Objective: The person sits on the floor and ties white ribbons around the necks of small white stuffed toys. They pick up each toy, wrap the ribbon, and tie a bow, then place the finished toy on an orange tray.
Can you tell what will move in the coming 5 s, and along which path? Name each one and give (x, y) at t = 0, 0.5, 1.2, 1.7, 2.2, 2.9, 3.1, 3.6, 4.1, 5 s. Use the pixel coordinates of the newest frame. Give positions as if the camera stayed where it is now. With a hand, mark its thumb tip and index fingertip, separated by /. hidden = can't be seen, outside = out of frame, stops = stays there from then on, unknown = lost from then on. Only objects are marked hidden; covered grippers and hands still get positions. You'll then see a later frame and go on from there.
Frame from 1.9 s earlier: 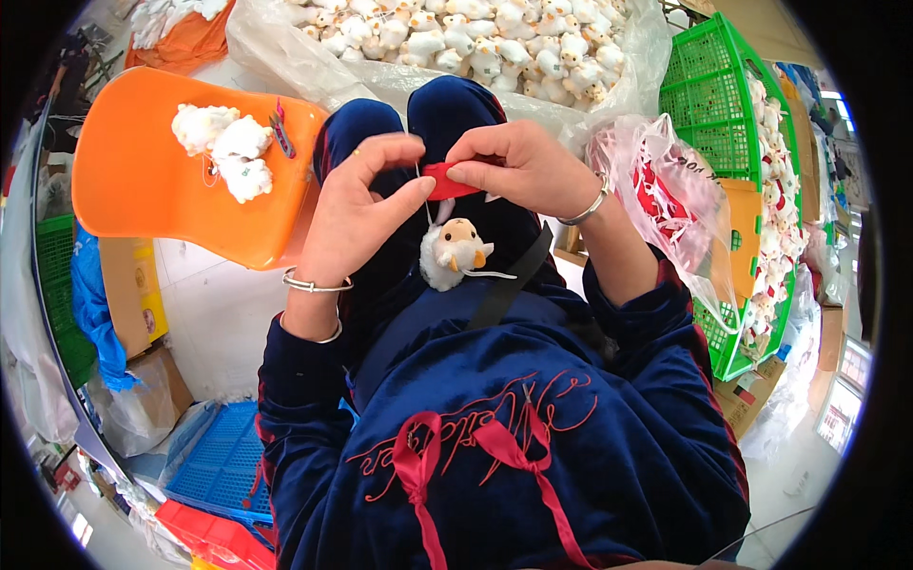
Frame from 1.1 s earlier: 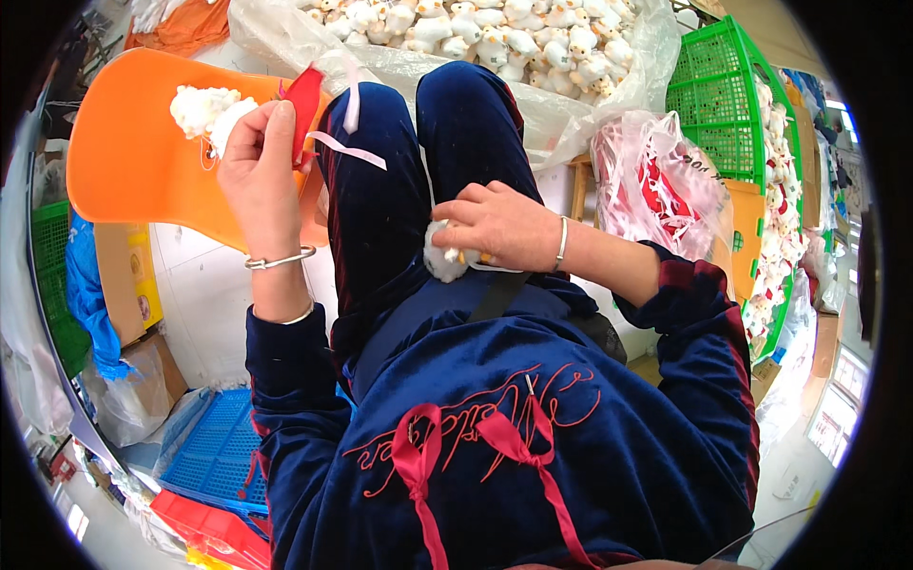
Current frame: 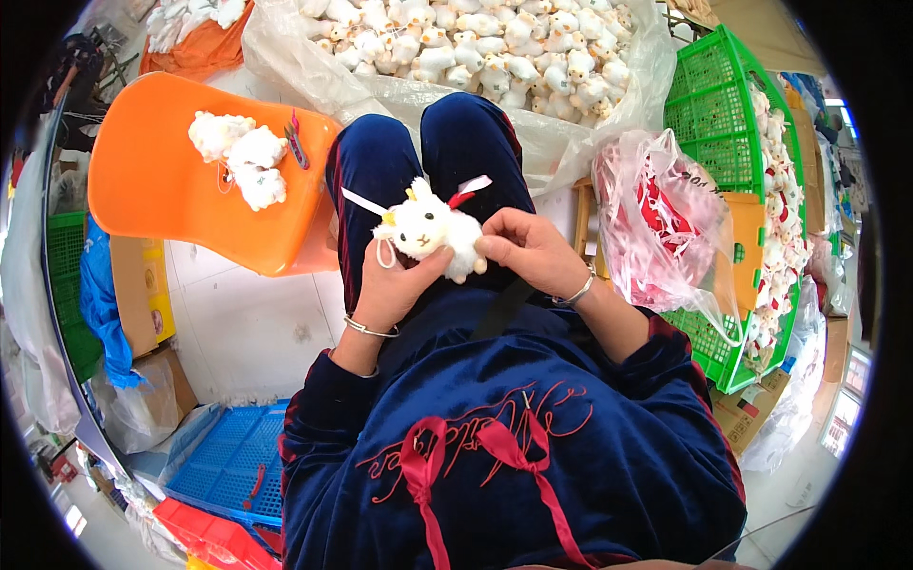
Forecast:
small white plush goat: (435, 231) (447, 254) (466, 258) (469, 255) (463, 260) (474, 249) stops
red cape with white ribbon ties: (461, 198) (489, 227) (500, 227) (511, 236) (488, 252) (480, 237) (473, 237) (459, 238) stops
left hand: (452, 255)/(436, 222) (449, 259)/(449, 243) (470, 266)/(468, 257) (479, 262)/(462, 253) (454, 283)/(451, 263) (470, 247)/(466, 241) (475, 246)/(471, 240) (484, 244)/(482, 238) (470, 244)/(471, 240) (463, 252)/(464, 237)
right hand: (477, 244)/(479, 240) (470, 238)/(465, 239) (486, 249)/(482, 252) (493, 240)/(489, 240) (471, 273)/(482, 240) (493, 241)/(492, 238) (490, 246)/(488, 241) (477, 244)/(476, 242) (475, 282)/(491, 234) (486, 251)/(487, 218)

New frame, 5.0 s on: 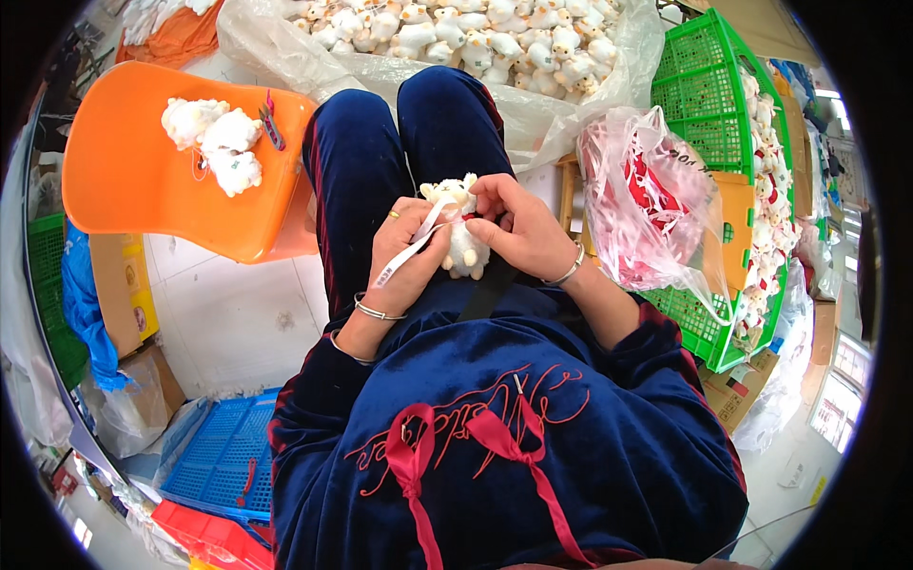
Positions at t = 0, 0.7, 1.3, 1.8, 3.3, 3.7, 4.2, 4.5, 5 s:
red cape with white ribbon ties: (448, 215) (449, 215) (455, 209) (447, 214) (448, 237) (450, 229) (454, 237) (463, 226) (468, 235)
left hand: (446, 230)/(447, 215) (444, 231)/(441, 222) (447, 224)/(443, 213) (453, 218)/(447, 212) (445, 234)/(448, 220) (444, 229)/(451, 226) (458, 225)/(455, 223) (462, 225)/(461, 219) (471, 220)/(474, 211)
right hand: (470, 230)/(470, 195) (470, 192)/(463, 193) (477, 206)/(460, 193) (453, 213)/(458, 205) (448, 228)/(457, 214) (457, 221)/(457, 213) (468, 219)/(469, 217) (468, 214)/(472, 217) (474, 207)/(477, 214)

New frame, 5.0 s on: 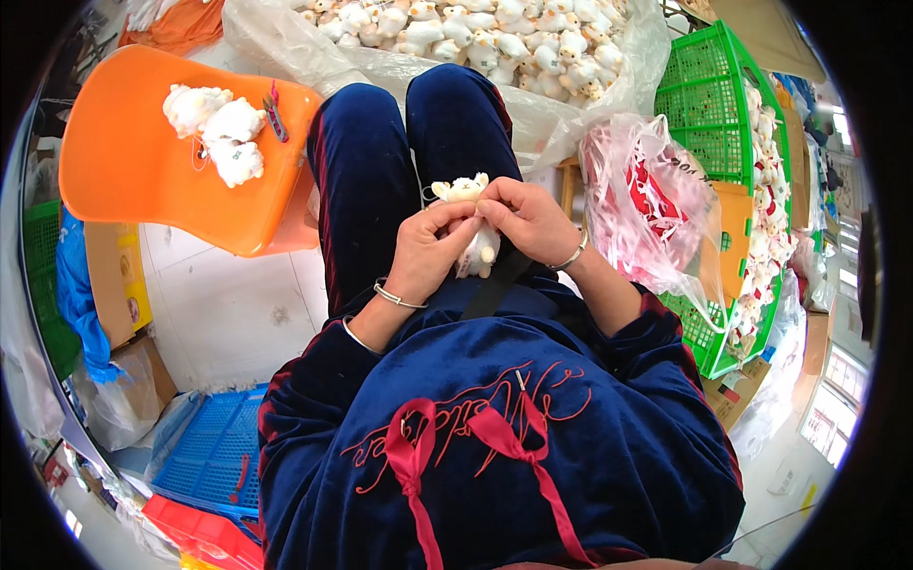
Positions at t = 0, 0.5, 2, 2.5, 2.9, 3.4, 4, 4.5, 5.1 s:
small white plush goat: (474, 234) (478, 232) (479, 226) (488, 231) (490, 230) stops
red cape with white ribbon ties: (472, 235) (475, 235) (487, 217) (495, 212) (498, 212) (507, 222) (507, 232) (503, 222) (506, 221)
left hand: (476, 219)/(478, 211) (480, 217)/(487, 212) (472, 216)/(471, 216) (488, 219)/(488, 219) (492, 218)/(494, 216) (500, 231)/(504, 223) (505, 221)/(497, 218) stops
right hand: (480, 207)/(482, 214) (487, 203)/(489, 212) (516, 214)/(518, 225) (500, 207)/(493, 213) (500, 212)/(491, 197) (514, 203)/(513, 196) (510, 205)/(510, 201) (515, 225)/(511, 221) (512, 221)/(517, 212)

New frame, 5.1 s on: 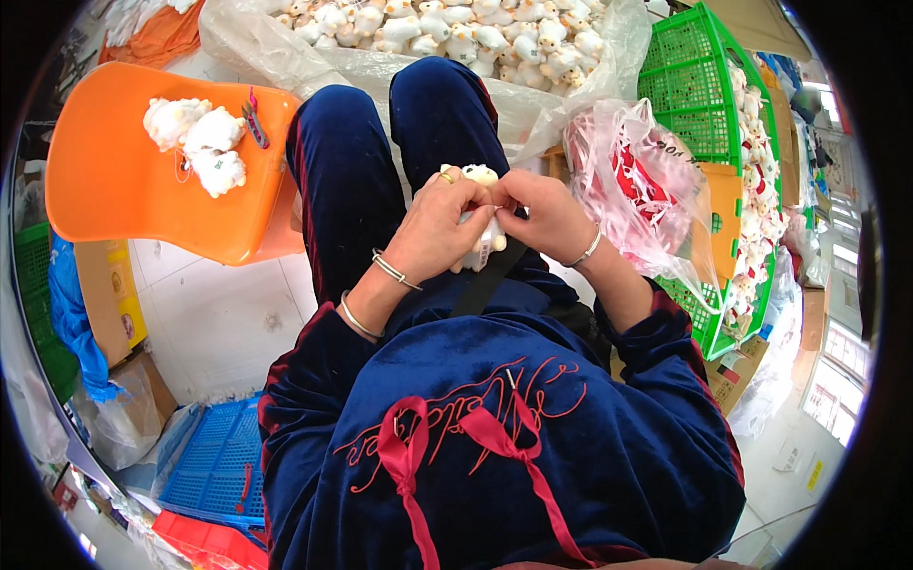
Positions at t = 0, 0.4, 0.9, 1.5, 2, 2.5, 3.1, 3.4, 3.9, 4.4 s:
red cape with white ribbon ties: (492, 214) (493, 213) (491, 215) (488, 216) (488, 219) (484, 217) (487, 220) (483, 217) (480, 216) (473, 225)
left hand: (486, 212)/(482, 210) (483, 219)/(480, 214) (482, 217)/(479, 212) (480, 214)/(479, 208) (477, 221)/(479, 213) (470, 220)/(471, 211) (480, 222)/(474, 217) (474, 225)/(461, 221) (465, 215)/(452, 219) (466, 233)/(451, 228)
right hand: (498, 214)/(502, 205) (499, 219)/(502, 211) (495, 218)/(500, 212) (496, 219)/(499, 213) (495, 222)/(496, 214) (494, 224)/(498, 215) (493, 223)/(497, 214) (495, 223)/(498, 212) (503, 217)/(509, 198) (486, 188)/(495, 232)

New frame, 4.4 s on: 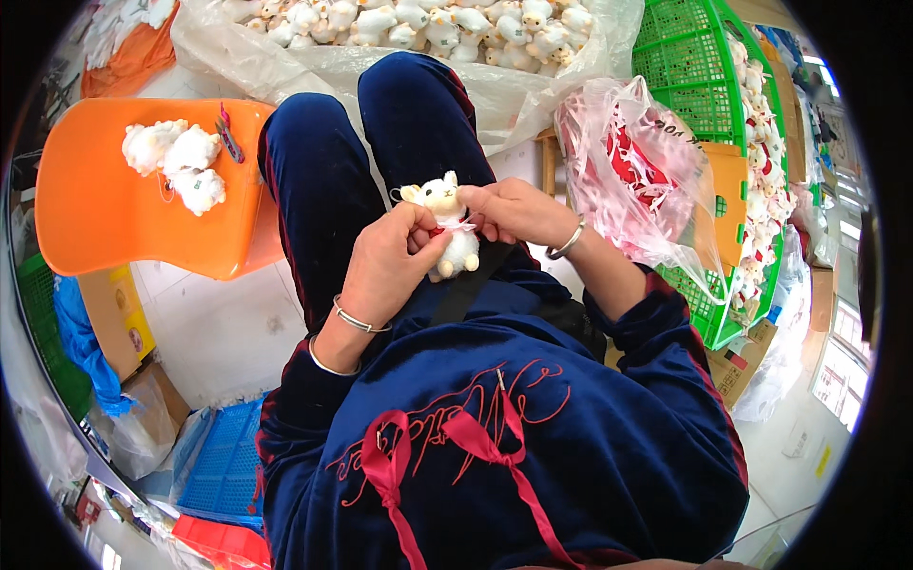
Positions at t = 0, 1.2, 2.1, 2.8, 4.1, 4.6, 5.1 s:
red cape with white ribbon ties: (452, 227) (460, 220) (457, 223) (452, 219) (444, 223) (434, 235) (435, 235)
left hand: (445, 236)/(429, 232) (442, 236)/(432, 227) (445, 235)/(438, 227) (440, 215)/(434, 228) (440, 212)/(425, 192) (448, 226)/(436, 212) (449, 231)/(438, 208)
right hand: (463, 187)/(478, 230) (525, 264)/(524, 256) (468, 223)/(467, 221) (460, 220)/(469, 223) (465, 231)/(465, 227) (462, 270)/(460, 264) (464, 281)/(464, 270)

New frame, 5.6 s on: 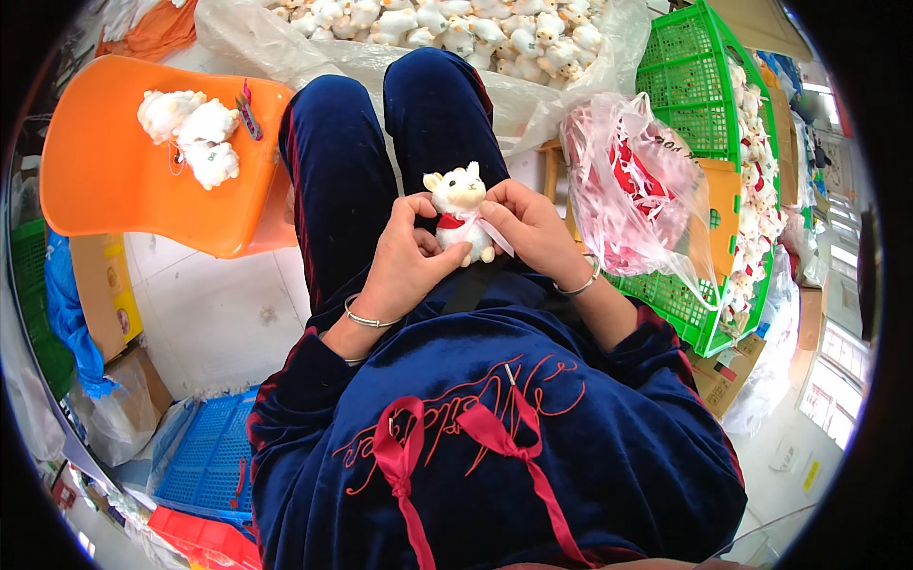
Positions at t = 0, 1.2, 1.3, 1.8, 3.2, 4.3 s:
small white plush goat: (462, 215) (455, 216) (454, 217) (450, 221) (451, 227) (442, 228)
left hand: (464, 248)/(431, 212) (449, 235)/(432, 212) (451, 232)/(430, 209) (443, 230)/(425, 211) (428, 215)/(436, 202) (437, 232)/(440, 211)
right hand: (483, 206)/(481, 213) (464, 214)/(473, 222) (464, 214)/(472, 222) (460, 217)/(468, 224) (473, 212)/(476, 231) (471, 217)/(471, 224)

